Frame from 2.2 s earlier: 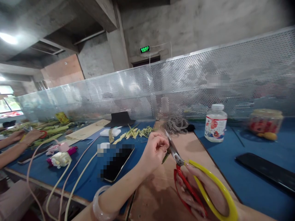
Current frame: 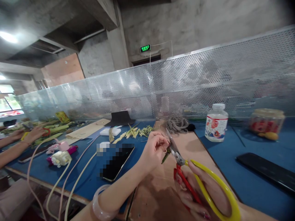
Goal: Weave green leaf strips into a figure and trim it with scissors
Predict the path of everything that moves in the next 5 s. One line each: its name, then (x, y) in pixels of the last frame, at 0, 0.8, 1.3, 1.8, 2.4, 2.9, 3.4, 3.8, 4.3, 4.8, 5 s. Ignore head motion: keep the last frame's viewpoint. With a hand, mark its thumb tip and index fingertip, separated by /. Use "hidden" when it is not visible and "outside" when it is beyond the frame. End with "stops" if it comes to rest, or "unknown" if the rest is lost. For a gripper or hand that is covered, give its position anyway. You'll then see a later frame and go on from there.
scissors with red and yellow handles: (185, 167) (185, 164) (187, 163) (187, 164) (187, 164) (196, 154) (191, 154) stops
woven green leaf figure: (167, 153) (169, 155) (170, 156) (165, 153) (161, 152) (161, 148) (159, 147) (160, 149) stops
left hand: (168, 143)/(168, 145) (162, 139)/(161, 134) (170, 149)/(173, 143) (167, 148)/(169, 145) (162, 148)/(167, 144) (162, 145)/(166, 141) (160, 144)/(163, 142) (162, 145)/(164, 144) stops
right hand: (183, 162)/(181, 185) (186, 157)/(179, 180) (187, 157)/(184, 179) (189, 157)/(189, 179) (188, 161)/(190, 183) (190, 155)/(192, 162) (190, 162)/(189, 150) (189, 163)/(188, 151) (190, 164)/(188, 152) stops

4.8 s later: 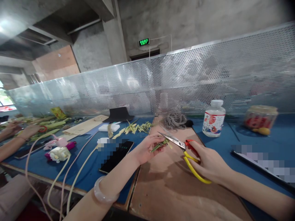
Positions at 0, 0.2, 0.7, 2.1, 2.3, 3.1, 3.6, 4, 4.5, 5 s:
woven green leaf figure: (161, 144) (162, 144) (162, 144) (161, 143) (162, 142) (162, 142) (163, 139) (166, 140) (167, 144) (167, 143)
right hand: (188, 157)/(187, 148) (188, 157)/(186, 148) (188, 157)/(186, 148) (187, 157)/(186, 146) (187, 156)/(187, 146) (187, 156)/(187, 145) (188, 149)/(189, 147) (187, 155)/(189, 151) stops

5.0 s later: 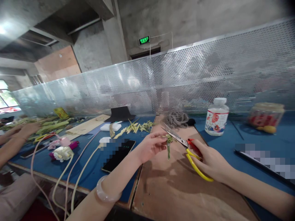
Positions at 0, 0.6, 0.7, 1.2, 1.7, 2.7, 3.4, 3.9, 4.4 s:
scissors with red and yellow handles: (189, 148) (189, 147) (189, 147) (189, 150) (189, 151) (189, 149) (188, 148) (190, 147) (194, 141)
woven green leaf figure: (169, 142) (168, 141) (168, 141) (165, 141) (166, 143) (165, 141) (165, 141) (165, 140) (160, 137)
left hand: (166, 140)/(167, 135) (165, 140)/(167, 135) (165, 140)/(167, 135) (163, 138)/(167, 135) (164, 139)/(165, 138) (164, 138)/(166, 137) (164, 138)/(164, 137) (163, 138)/(165, 137) (159, 135)/(162, 130)
right hand: (189, 154)/(188, 147) (189, 155)/(188, 148) (189, 155)/(188, 148) (187, 156)/(191, 155) (189, 157)/(191, 154) (189, 156)/(190, 153) (190, 157)/(189, 152) (190, 154)/(190, 151) (193, 141)/(189, 150)

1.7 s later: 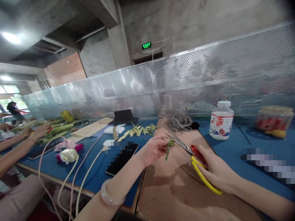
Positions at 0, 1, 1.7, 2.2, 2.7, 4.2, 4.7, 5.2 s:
scissors with red and yellow handles: (193, 155) (193, 153) (193, 152) (194, 151) (199, 145) (194, 156) stops
woven green leaf figure: (170, 146) (169, 145) (169, 144) (169, 144) (164, 140) (167, 141) stops
left hand: (168, 142)/(169, 142) (168, 142)/(170, 141) (168, 141)/(168, 140) (167, 141)/(169, 140) (163, 138)/(165, 133) (168, 138)/(167, 138) stops
right hand: (193, 162)/(195, 158) (194, 160)/(195, 158) (194, 161)/(194, 156) (194, 158)/(194, 155) (197, 145)/(194, 154) (193, 160)/(194, 165) (193, 161)/(198, 166) (193, 163)/(200, 169)

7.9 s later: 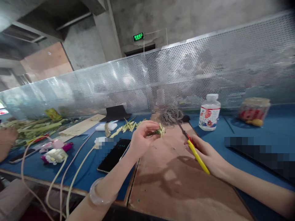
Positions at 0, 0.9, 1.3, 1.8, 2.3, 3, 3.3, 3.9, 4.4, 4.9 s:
scissors with red and yellow handles: (189, 142) (185, 144) (185, 143) (186, 143) (190, 139) (185, 151) stops
left hand: (161, 136)/(159, 129) (160, 136)/(160, 130) (162, 136)/(160, 130) (161, 136)/(154, 126) (154, 127)/(156, 124) (156, 130)/(156, 125) (158, 133)/(157, 128) stops
right hand: (186, 145)/(188, 148) (182, 152)/(186, 139) (182, 150)/(186, 139) (183, 149)/(188, 142) (184, 141)/(185, 145) (181, 153)/(180, 158) (181, 154)/(181, 159) (180, 156)/(183, 162) (179, 155)/(185, 163) (180, 156)/(185, 163)

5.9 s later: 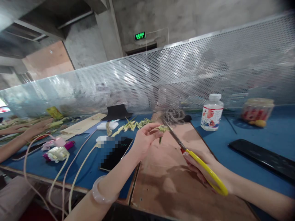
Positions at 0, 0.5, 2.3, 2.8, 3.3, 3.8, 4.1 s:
scissors with red and yellow handles: (187, 152) (187, 152) (188, 144) (186, 146) stops
left hand: (162, 134)/(159, 126) (161, 133)/(160, 125) (161, 128)/(159, 123) (163, 129)/(160, 124) (164, 131)/(161, 125) stops
right hand: (182, 154)/(187, 161) (182, 154)/(187, 163) (183, 143)/(184, 156) (182, 149)/(184, 157) (182, 148)/(182, 157) unknown

